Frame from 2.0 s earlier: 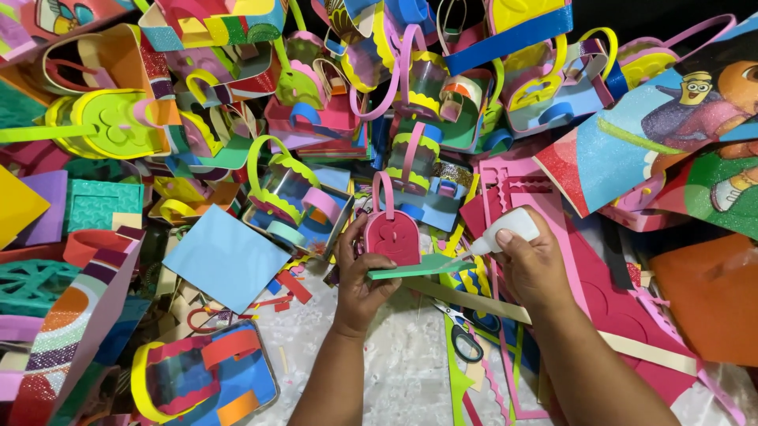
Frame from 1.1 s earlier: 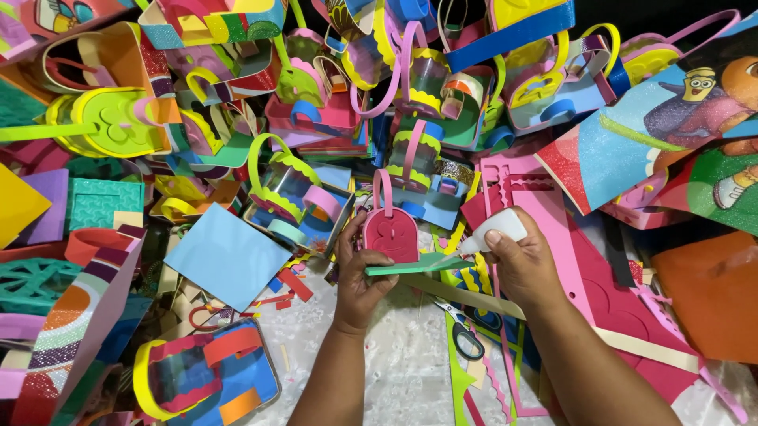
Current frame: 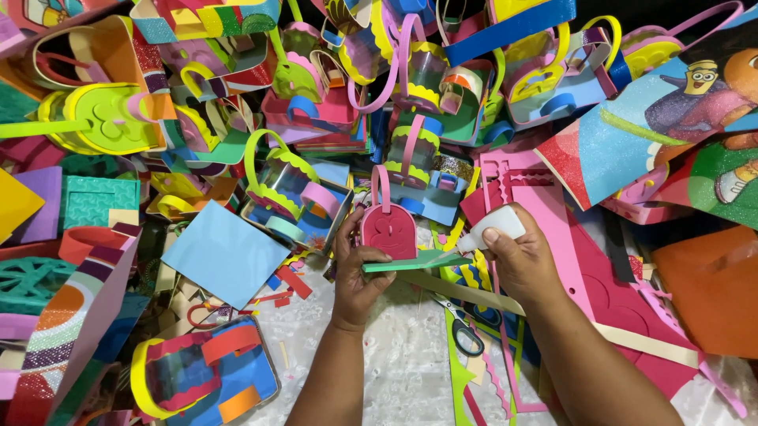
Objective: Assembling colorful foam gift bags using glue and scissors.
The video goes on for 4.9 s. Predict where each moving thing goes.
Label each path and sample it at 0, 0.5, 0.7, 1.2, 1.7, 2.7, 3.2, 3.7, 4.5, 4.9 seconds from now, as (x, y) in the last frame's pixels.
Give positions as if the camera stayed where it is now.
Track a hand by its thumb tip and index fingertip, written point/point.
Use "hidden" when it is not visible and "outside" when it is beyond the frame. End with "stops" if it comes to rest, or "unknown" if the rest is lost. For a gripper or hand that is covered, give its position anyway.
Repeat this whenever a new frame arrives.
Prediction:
white glue bottle: (491, 230) (491, 231) (491, 230) (493, 229) (499, 226) (507, 221) (519, 216) (514, 217) (526, 213) (543, 207)
right hand: (486, 232)/(488, 226) (485, 234)/(486, 225) (485, 233)/(485, 224) (488, 233)/(489, 224) (490, 229)/(495, 222) (501, 225)/(506, 216) (515, 217)/(520, 210) (506, 216)/(513, 209) (518, 217)/(524, 207) (549, 209)/(541, 206)

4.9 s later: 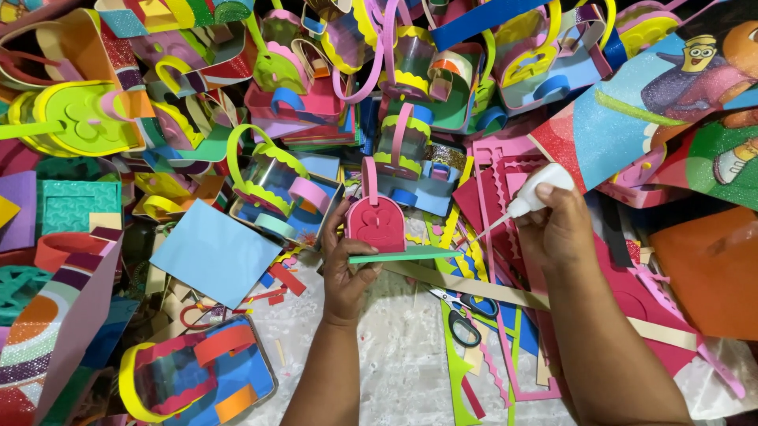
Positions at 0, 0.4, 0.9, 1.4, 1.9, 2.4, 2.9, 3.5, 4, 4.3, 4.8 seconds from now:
white glue bottle: (537, 193) (438, 309) (386, 343) (383, 350) stops
long cartoon-printed foam strip with beige back: (540, 302) (540, 302) (540, 302) (525, 307) (588, 314) (556, 277) (529, 270) (526, 271) (562, 280) (554, 269) (533, 250)
left hand: (380, 262)/(374, 253) (376, 250)/(367, 243) (382, 250)/(366, 240) (384, 253)/(364, 243) (388, 260)/(348, 230) (401, 260)/(385, 240) (401, 263)/(387, 249) (403, 265)/(394, 263) stops
right hand: (543, 195)/(535, 192) (445, 326)/(449, 296) (407, 337)/(375, 336) (414, 296)/(399, 286) (465, 255)/(453, 225) (446, 253)/(444, 224) (422, 261)/(418, 235) (420, 260)/(415, 238) (454, 242)/(446, 220) (452, 238)/(446, 223) (453, 244)/(441, 235)

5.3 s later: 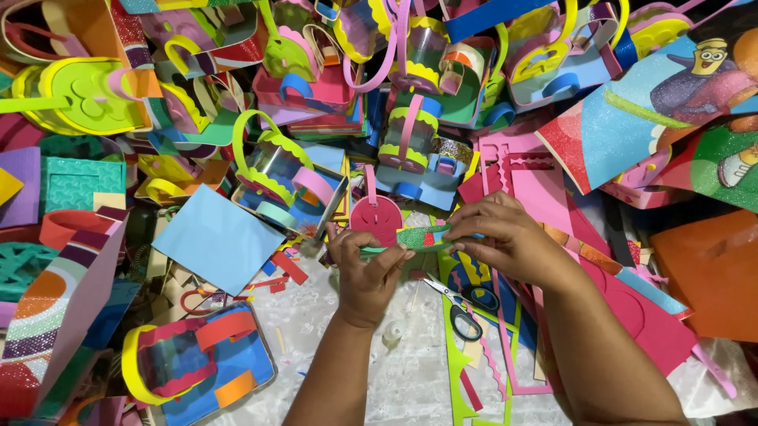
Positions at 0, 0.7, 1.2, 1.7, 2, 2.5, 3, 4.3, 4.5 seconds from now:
long cartoon-printed foam strip with beige back: (557, 235) (556, 228) (553, 230) (556, 234) (573, 244) (561, 237) (555, 233) (495, 208) (492, 217)
left hand: (409, 251)/(405, 250) (410, 252)/(405, 251) (406, 249)/(402, 252) (409, 251)/(404, 250) (408, 252)/(404, 252) (410, 251)/(404, 252) (407, 251)/(402, 251) (379, 250)/(364, 252) (374, 254)/(358, 256)
right hand: (457, 244)/(442, 237) (450, 247)/(439, 244) (431, 260)/(417, 248) (452, 250)/(449, 247) (466, 247)/(462, 245) (453, 250)/(449, 239) (431, 260)/(426, 247) (441, 249)/(441, 233) (437, 256)/(433, 238)

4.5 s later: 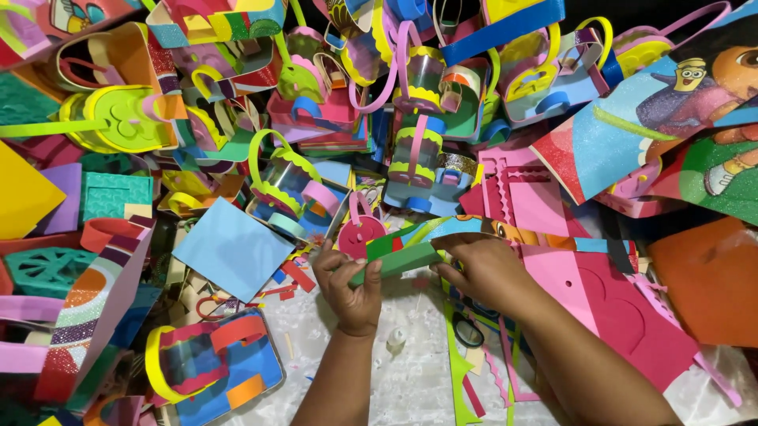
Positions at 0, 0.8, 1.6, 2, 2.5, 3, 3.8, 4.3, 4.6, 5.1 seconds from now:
pink foam gift holder with green base: (371, 245) (402, 234) (405, 238) (385, 242) (387, 241) stops
white glue bottle: (397, 342) (397, 342) (396, 342) (454, 295) (449, 275) (471, 239) (446, 239) (444, 240) (445, 239) (458, 230)
long cartoon-printed foam strip with beige back: (488, 227) (459, 227) (464, 249) (454, 240) (447, 229) (445, 225) (439, 222) stops
left hand: (376, 263)/(361, 264) (412, 271)/(367, 235) (407, 272)/(377, 237) (403, 273)/(363, 233) (380, 271)/(356, 231) (392, 268)/(372, 254) stops
right hand: (437, 266)/(433, 249) (433, 259)/(439, 253) (408, 348)/(385, 335) (457, 306)/(435, 293) (455, 288)/(426, 261) (462, 258)/(459, 226) (433, 247)/(432, 229) (433, 249)/(433, 232) (432, 250)/(432, 231) (442, 239)/(443, 219)

